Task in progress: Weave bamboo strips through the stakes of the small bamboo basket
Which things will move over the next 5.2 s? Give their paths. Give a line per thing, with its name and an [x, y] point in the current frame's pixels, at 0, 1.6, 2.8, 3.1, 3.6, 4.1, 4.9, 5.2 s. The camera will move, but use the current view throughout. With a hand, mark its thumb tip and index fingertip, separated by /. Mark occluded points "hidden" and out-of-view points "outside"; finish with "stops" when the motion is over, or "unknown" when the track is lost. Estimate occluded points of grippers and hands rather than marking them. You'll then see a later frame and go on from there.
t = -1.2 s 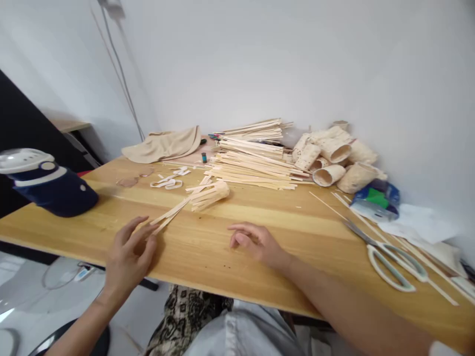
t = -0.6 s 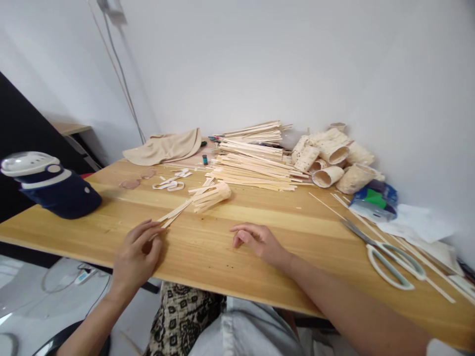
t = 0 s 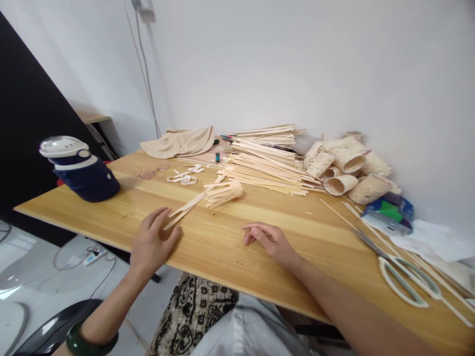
small unfinished bamboo basket: [226, 193] [253, 222] [239, 218] [242, 219] [236, 214] [242, 218] stops
long flat bamboo strip: hidden hidden [280, 216] [283, 226] [285, 233] [284, 236] [277, 233] [278, 232]
right hand: [252, 229]/[241, 234] [255, 233]/[249, 208] [278, 215]/[279, 218] [268, 226]/[263, 230] [266, 225]/[263, 229] [264, 231]/[256, 233] [259, 232]/[257, 236] [263, 229]/[259, 231]

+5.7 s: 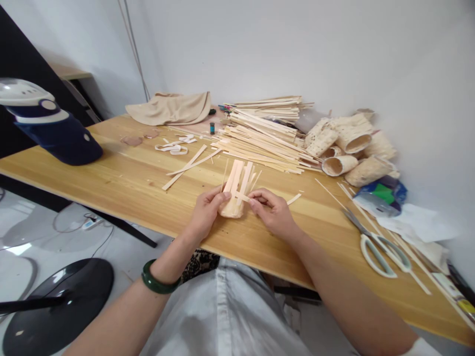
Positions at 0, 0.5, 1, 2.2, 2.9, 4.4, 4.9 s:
small unfinished bamboo basket: [236, 194] [235, 191] [237, 192] [240, 201] [235, 198] [232, 206] [231, 207]
long flat bamboo strip: [266, 205] [268, 205] [271, 206] [273, 207] [271, 213] [267, 208] [267, 208]
left hand: [231, 193]/[238, 191] [235, 194]/[235, 179] [238, 193]/[237, 179] [239, 195]/[242, 186] [227, 183]/[231, 174] [237, 200]/[228, 202] [236, 200]/[228, 205]
right hand: [247, 201]/[246, 201] [249, 201]/[245, 200] [247, 198]/[249, 200] [250, 207]/[239, 206] [246, 208]/[238, 207] stops

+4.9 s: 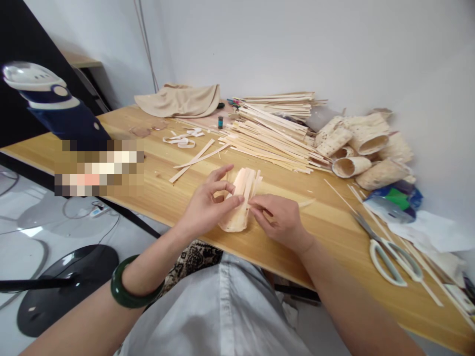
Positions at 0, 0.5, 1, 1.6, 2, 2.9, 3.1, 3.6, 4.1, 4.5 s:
small unfinished bamboo basket: [238, 204] [238, 199] [238, 201] [235, 198] [237, 199] [245, 200] [243, 195] [242, 198] [243, 201] [244, 204]
long flat bamboo strip: [276, 207] [282, 206] [279, 208] [284, 211] [284, 213] [290, 218] [288, 213] [287, 214] [284, 211] [279, 207]
left hand: [244, 197]/[235, 202] [242, 193]/[235, 200] [240, 194]/[235, 202] [241, 192]/[235, 198] [243, 194]/[239, 197] [248, 201]/[247, 198] [249, 203]/[244, 193] [246, 199]/[242, 207] [247, 199]/[243, 207] [250, 202]/[247, 212]
right hand: [252, 208]/[246, 206] [255, 205]/[248, 207] [251, 206]/[247, 202] [253, 206]/[245, 208] [255, 208]/[248, 213] [254, 208]/[258, 218] [255, 205]/[252, 210] [251, 205]/[250, 208] [253, 206]/[250, 210] [254, 205]/[254, 210]

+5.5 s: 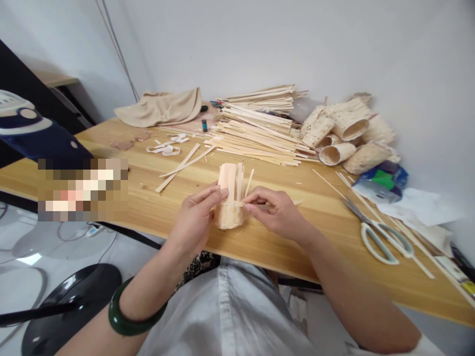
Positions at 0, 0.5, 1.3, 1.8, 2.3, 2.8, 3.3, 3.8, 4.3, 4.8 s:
small unfinished bamboo basket: [231, 200] [237, 189] [239, 192] [233, 190] [212, 196] [219, 203] [212, 202] [214, 201] [218, 209] [222, 210]
long flat bamboo strip: [265, 206] [271, 200] [273, 201] [272, 192] [268, 189] [281, 191] [273, 183] [247, 180] [263, 168] [272, 178]
left hand: [232, 190]/[230, 192] [233, 204]/[233, 185] [238, 211]/[232, 194] [240, 203]/[237, 189] [212, 196]/[216, 193] [218, 203]/[224, 196] [221, 206]/[209, 195] [224, 207]/[214, 199] [232, 205]/[235, 210] [234, 208]/[234, 216]
right hand: [242, 208]/[241, 212] [248, 196]/[245, 201] [248, 199]/[247, 203] [248, 193]/[242, 193] [242, 220]/[230, 221] [240, 212]/[220, 201] [232, 213]/[226, 199] [219, 223]/[218, 201] [220, 214]/[230, 214] [226, 212]/[232, 214]

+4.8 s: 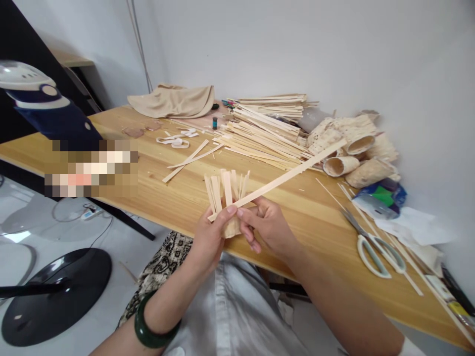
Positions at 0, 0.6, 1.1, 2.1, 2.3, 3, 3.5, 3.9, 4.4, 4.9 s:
small unfinished bamboo basket: [229, 206] [225, 207] [225, 203] [231, 195] [229, 196] [230, 194] [230, 191] [235, 195] [234, 195] [223, 188]
long flat bamboo strip: [281, 180] [259, 178] [241, 196] [251, 198] [251, 199] [259, 200] [261, 197] [264, 200] [269, 201] [273, 192]
left hand: [242, 204]/[239, 213] [232, 201]/[231, 199] [230, 195]/[233, 197] [226, 188]/[230, 181] [223, 186]/[231, 186] [221, 185]/[234, 185] [236, 189]/[217, 174] [239, 190]/[234, 179] [237, 194]/[234, 183] [222, 186]/[230, 181]
right hand: [234, 208]/[237, 210] [243, 208]/[237, 206] [241, 206]/[236, 201] [245, 201]/[245, 200] [243, 201]/[243, 202] [246, 201]/[239, 200] [247, 199]/[241, 195] [249, 201]/[241, 198] [249, 201]/[244, 196] [246, 206]/[232, 193]

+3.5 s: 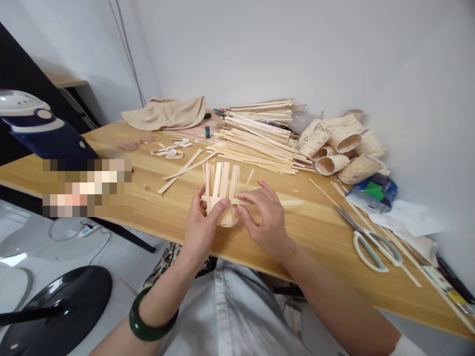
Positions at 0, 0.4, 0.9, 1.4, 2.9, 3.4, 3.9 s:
small unfinished bamboo basket: [225, 198] [230, 202] [228, 201] [217, 195] [230, 202] [232, 203] [237, 206]
long flat bamboo strip: [255, 202] [257, 205] [261, 205] [266, 196] [294, 235] [295, 229] [315, 228]
left hand: [229, 196]/[212, 182] [232, 197]/[228, 185] [231, 200]/[228, 190] [215, 193]/[224, 188] [234, 205]/[234, 190] [231, 201]/[238, 188] [234, 197]/[234, 180]
right hand: [240, 204]/[234, 201] [242, 206]/[234, 204] [242, 206]/[236, 202] [239, 212]/[224, 200] [230, 214]/[233, 208] [230, 212]/[233, 206] [232, 207]/[242, 220]

